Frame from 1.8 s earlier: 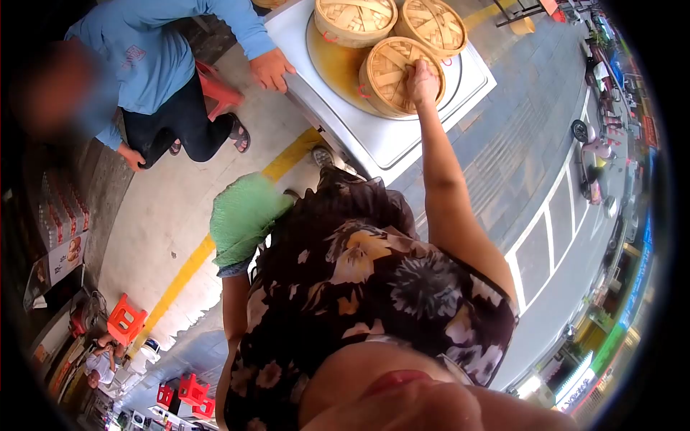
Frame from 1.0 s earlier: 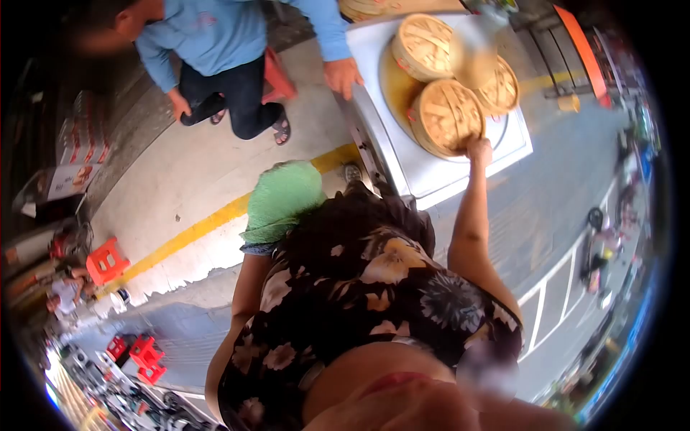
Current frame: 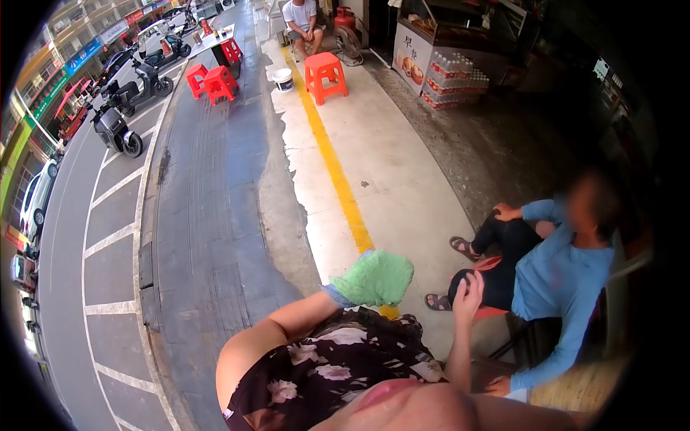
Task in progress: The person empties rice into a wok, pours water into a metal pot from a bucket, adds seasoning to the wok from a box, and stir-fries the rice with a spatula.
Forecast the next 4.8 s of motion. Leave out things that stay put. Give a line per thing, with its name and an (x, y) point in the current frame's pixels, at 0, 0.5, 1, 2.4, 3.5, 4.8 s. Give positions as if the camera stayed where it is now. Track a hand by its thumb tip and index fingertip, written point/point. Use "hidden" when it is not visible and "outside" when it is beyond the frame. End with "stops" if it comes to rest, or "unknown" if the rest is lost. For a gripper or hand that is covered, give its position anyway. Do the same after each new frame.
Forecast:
green and blue cloths: (374, 280) (397, 201) (446, 124) (505, 54) (560, 69) (586, 80)
left hand: (398, 290)/(399, 280) (416, 187)/(420, 180) (464, 121)/(468, 117) (509, 54)/(509, 55) (560, 67)/(562, 70) (587, 80)/(588, 81)
right hand: (465, 282)/(472, 275) (395, 129)/(396, 120) (462, 35)/(460, 34) (524, 63)/(521, 63) (574, 88)/(573, 88) (587, 81)/(585, 80)

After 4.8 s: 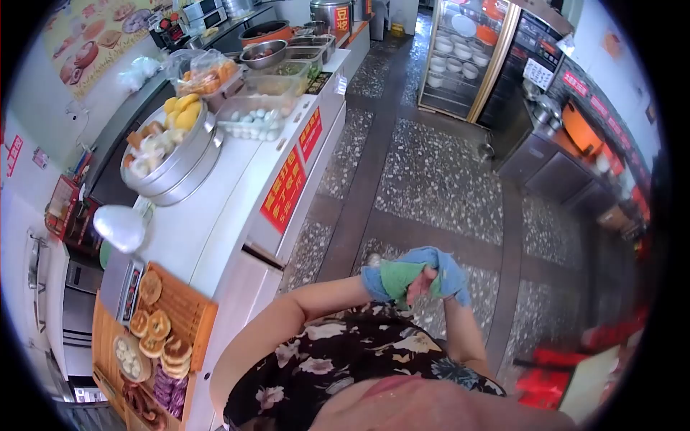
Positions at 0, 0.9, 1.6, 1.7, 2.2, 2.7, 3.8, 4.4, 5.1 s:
green and blue cloths: (415, 276) (389, 26) (371, 10) (376, 5) outside outside hidden hidden hidden
wire mesh strainer: hidden hidden hidden hidden hidden hidden outside outside (391, 7)
left hand: (425, 274)/(443, 272) (401, 27)/(403, 24) (375, 11)/(374, 10) (380, 5)/(379, 5) outside outside outside outside (399, 8)/(399, 9)
right hand: (432, 263)/(411, 272) (410, 39)/(408, 38) (391, 3)/(390, 4) (396, 6)/(396, 6) (442, 13)/(441, 12) outside outside outside (396, 8)/(393, 7)

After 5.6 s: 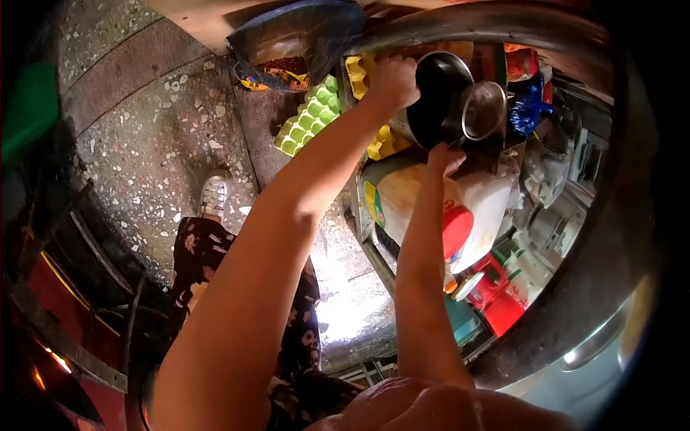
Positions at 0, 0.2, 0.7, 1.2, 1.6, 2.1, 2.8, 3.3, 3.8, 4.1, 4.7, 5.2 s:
metal oil pot: (438, 100) (433, 105) (228, 384) hidden hidden hidden hidden hidden hidden (316, 351) (415, 181) outside
wire mesh strainer: (483, 110) (503, 122) (424, 247) hidden hidden hidden hidden hidden hidden (445, 245) (506, 164) hidden
left hand: (413, 84)/(405, 72) (396, 96)/(389, 85) (192, 395)/(179, 388) unknown
right hand: (445, 143)/(456, 150) (455, 153)/(467, 154) (367, 347)/(399, 325) unknown

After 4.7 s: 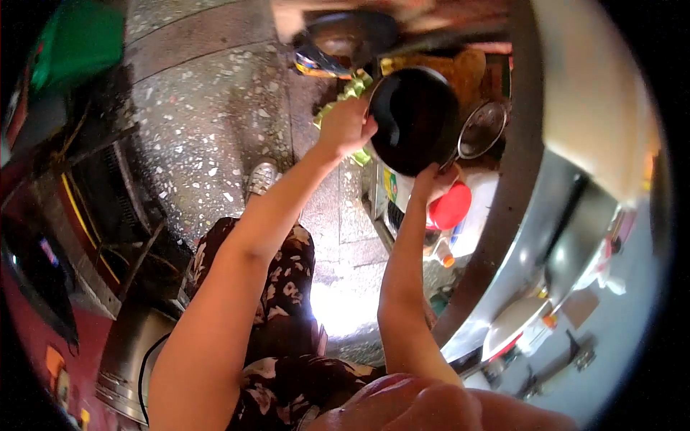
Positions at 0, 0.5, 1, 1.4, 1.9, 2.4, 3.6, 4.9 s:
metal oil pot: (413, 121) (156, 270) (69, 360) hidden hidden hidden hidden (423, 105)
wire mesh strainer: (482, 129) (117, 205) hidden hidden hidden hidden hidden (483, 129)
left hand: (370, 121)/(363, 116) (148, 332)/(148, 340) (101, 392)/(111, 392) (76, 395)/(87, 396) unknown
right hand: (438, 164)/(451, 160) (245, 272)/(249, 243) unknown

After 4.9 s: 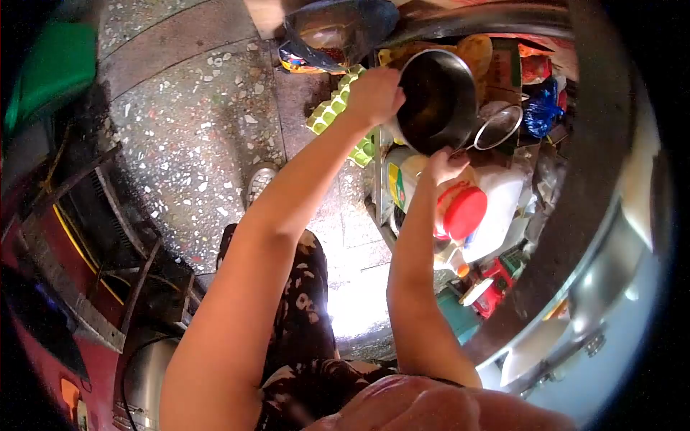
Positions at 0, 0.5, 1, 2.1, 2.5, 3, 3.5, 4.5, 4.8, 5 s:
metal oil pot: (432, 101) (440, 88) stops
wire mesh strainer: (498, 126) (467, 75) (461, 119) stops
left hand: (399, 92)/(391, 84) (387, 105)/(375, 92) (211, 326)/(201, 305) outside outside outside outside outside outside outside
right hand: (451, 149)/(459, 149) (451, 115)/(462, 114) (337, 197)/(373, 165) (343, 335)/(348, 318) (230, 390)/(231, 388) (270, 429)/(270, 427) outside (210, 428)/(208, 428) outside outside

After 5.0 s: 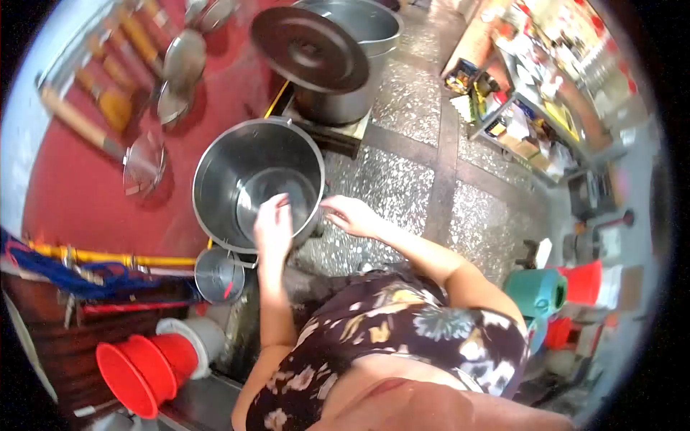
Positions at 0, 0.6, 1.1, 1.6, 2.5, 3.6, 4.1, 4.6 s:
metal bowl of rice: (532, 70) (532, 70) (532, 70) (532, 70) (538, 60) (436, 20) (404, 1) outside
long metal spatula: hidden (551, 104) (551, 104) (551, 104) (553, 107) outside (403, 3) (378, 7)
left hand: (285, 207)/(283, 195) (493, 114)/(495, 109) (524, 80)/(527, 79) (526, 64)/(524, 62) (529, 57)/(528, 57) (444, 26)/(440, 29) (425, 7)/(423, 7) outside/(412, 2)
right hand: (329, 217)/(322, 204) (494, 132)/(490, 128) (530, 112)/(529, 111) (550, 100)/(550, 102) (548, 110)/(547, 113) (458, 8)/(460, 11) (404, 7)/(403, 9) (382, 12)/(382, 16)

